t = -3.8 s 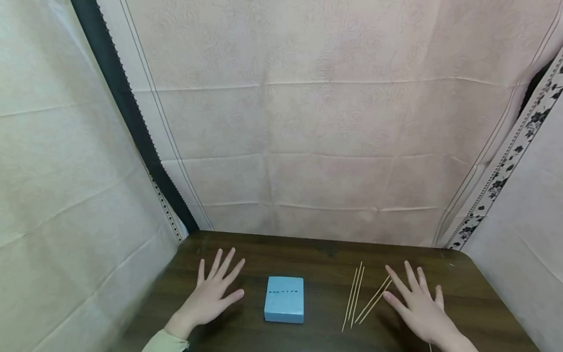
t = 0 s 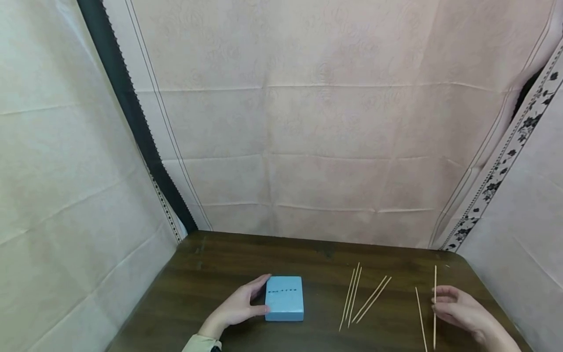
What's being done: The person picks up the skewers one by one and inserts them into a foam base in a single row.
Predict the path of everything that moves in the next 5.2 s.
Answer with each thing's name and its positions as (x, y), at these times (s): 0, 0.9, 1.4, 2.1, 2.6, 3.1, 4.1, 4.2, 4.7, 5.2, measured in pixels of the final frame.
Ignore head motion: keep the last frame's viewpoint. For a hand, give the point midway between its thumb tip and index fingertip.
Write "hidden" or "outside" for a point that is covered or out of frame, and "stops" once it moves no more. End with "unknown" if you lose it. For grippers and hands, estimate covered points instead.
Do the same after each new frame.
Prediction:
thin bamboo skewer: (435, 307) (345, 262) (311, 259) (292, 262) (290, 262) (284, 264) (278, 268) (278, 268) (274, 272) (271, 275)
right hand: (428, 301) (344, 256) (309, 255) (290, 257) (288, 257) (282, 260) (274, 266) (274, 267) (270, 272) (268, 276)

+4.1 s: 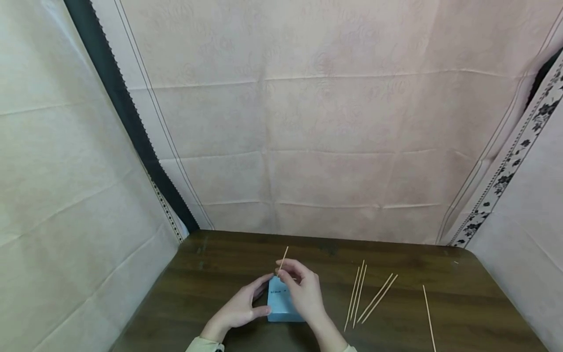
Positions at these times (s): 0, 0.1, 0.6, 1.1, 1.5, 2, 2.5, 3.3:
thin bamboo skewer: (280, 268) (279, 269) (276, 273) (273, 275) stops
right hand: (275, 267) (274, 267) (271, 273) (269, 277) (269, 279) (269, 279) (270, 280) (293, 275)

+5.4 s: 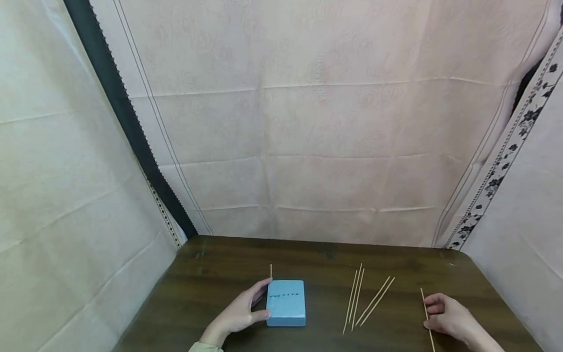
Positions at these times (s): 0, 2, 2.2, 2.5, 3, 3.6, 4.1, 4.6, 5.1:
thin bamboo skewer: hidden hidden (428, 313) (424, 307) (417, 302) (406, 303) (379, 291) (345, 280) (321, 272)

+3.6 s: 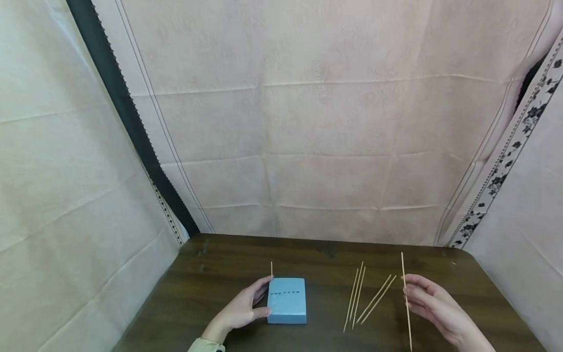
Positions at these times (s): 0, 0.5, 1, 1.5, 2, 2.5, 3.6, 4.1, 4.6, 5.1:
thin bamboo skewer: (406, 301) (379, 289) (345, 277) (321, 270) (309, 265) (301, 261) (292, 264) (289, 265) (286, 267) (284, 268)
right hand: (404, 284) (375, 272) (342, 264) (321, 259) (310, 255) (301, 254) (291, 258) (286, 260) (283, 262) (280, 265)

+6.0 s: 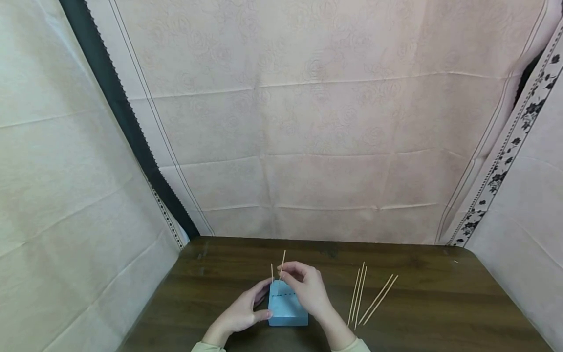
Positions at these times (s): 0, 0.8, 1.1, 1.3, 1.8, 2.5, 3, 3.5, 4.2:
right hand: (277, 271) (277, 275) (277, 275) (276, 276) (277, 276) (281, 276) (283, 275) (288, 272) (311, 270)

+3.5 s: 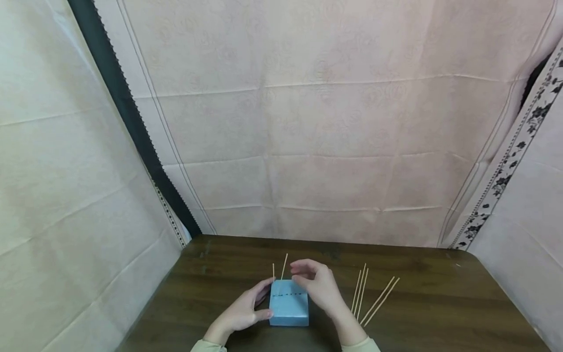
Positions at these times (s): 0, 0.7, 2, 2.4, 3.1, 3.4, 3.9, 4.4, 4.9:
thin bamboo skewer: (382, 301) (382, 301) (381, 303) (381, 303) (390, 312) (400, 316) (405, 319) (410, 311) (387, 286)
right hand: (289, 272) (312, 270) (381, 300) (381, 301) (387, 305) (396, 310) (402, 312) (405, 298) (380, 269)

